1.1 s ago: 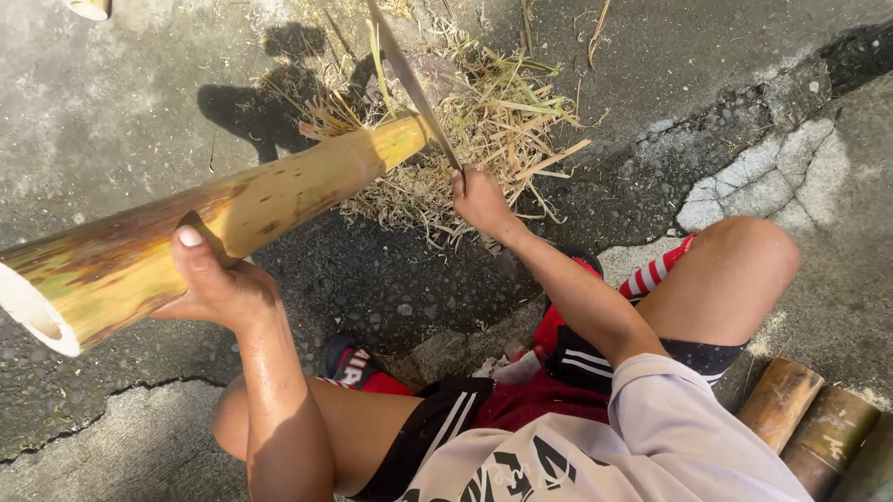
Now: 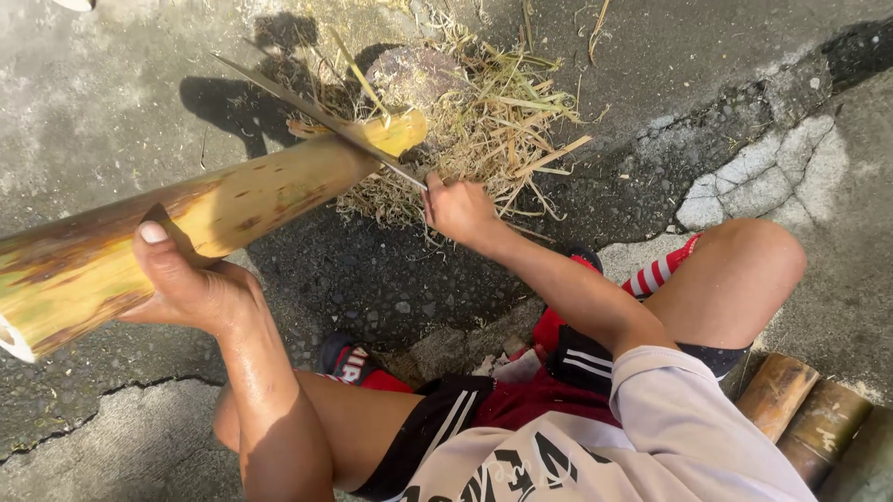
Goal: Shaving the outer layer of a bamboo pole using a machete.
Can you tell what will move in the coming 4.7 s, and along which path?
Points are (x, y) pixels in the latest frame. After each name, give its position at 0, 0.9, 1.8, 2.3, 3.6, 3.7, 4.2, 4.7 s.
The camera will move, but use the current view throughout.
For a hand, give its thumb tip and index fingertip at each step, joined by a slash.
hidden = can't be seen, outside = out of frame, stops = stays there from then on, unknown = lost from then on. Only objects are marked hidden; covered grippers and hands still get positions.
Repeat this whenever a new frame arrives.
machete: (342, 130) (356, 126) (354, 125) (396, 100) (359, 122) (318, 111) (374, 103) (371, 107)
left hand: (152, 233)/(77, 246) (139, 235)/(67, 255) (144, 233)/(65, 253) (139, 229)/(62, 254) (125, 225)/(46, 261) stops
right hand: (433, 187)/(439, 187) (439, 180)/(443, 182) (422, 185)/(428, 179) (445, 172)/(450, 174) (418, 182)/(428, 188) (411, 181)/(422, 183) (429, 177)/(431, 174) (430, 175)/(436, 177)

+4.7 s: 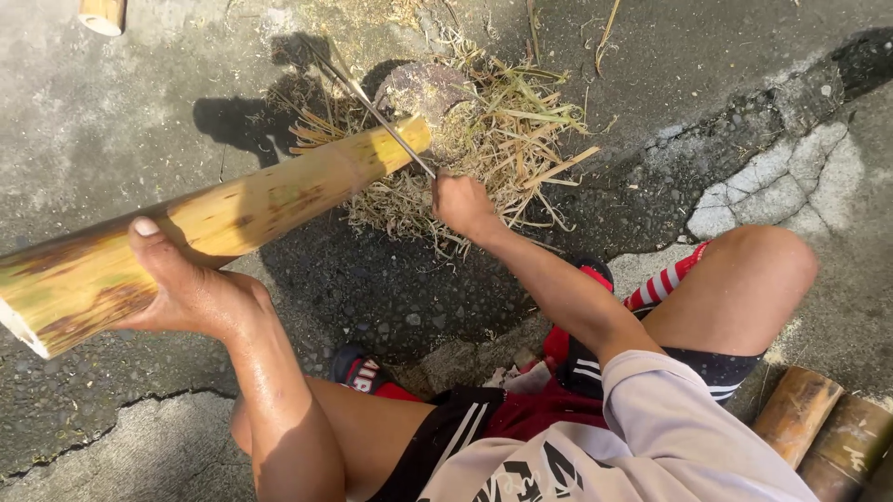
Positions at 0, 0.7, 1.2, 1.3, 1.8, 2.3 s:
long yellow bamboo pole with brown spots: (215, 223) (213, 222) (217, 225) (214, 222) (231, 234) (233, 245)
machete: (378, 116) (405, 109) (440, 123) (442, 123) (348, 152) (380, 140)
left hand: (141, 228)/(72, 264) (136, 234)/(68, 270) (139, 234)/(75, 266) (142, 235)/(71, 266) (203, 263)/(114, 225) (216, 276)/(120, 237)
right hand: (436, 181)/(441, 183) (450, 185)/(456, 187) (465, 183)/(472, 188) (464, 183)/(471, 194) (439, 208)/(441, 197) (437, 193)/(445, 198)

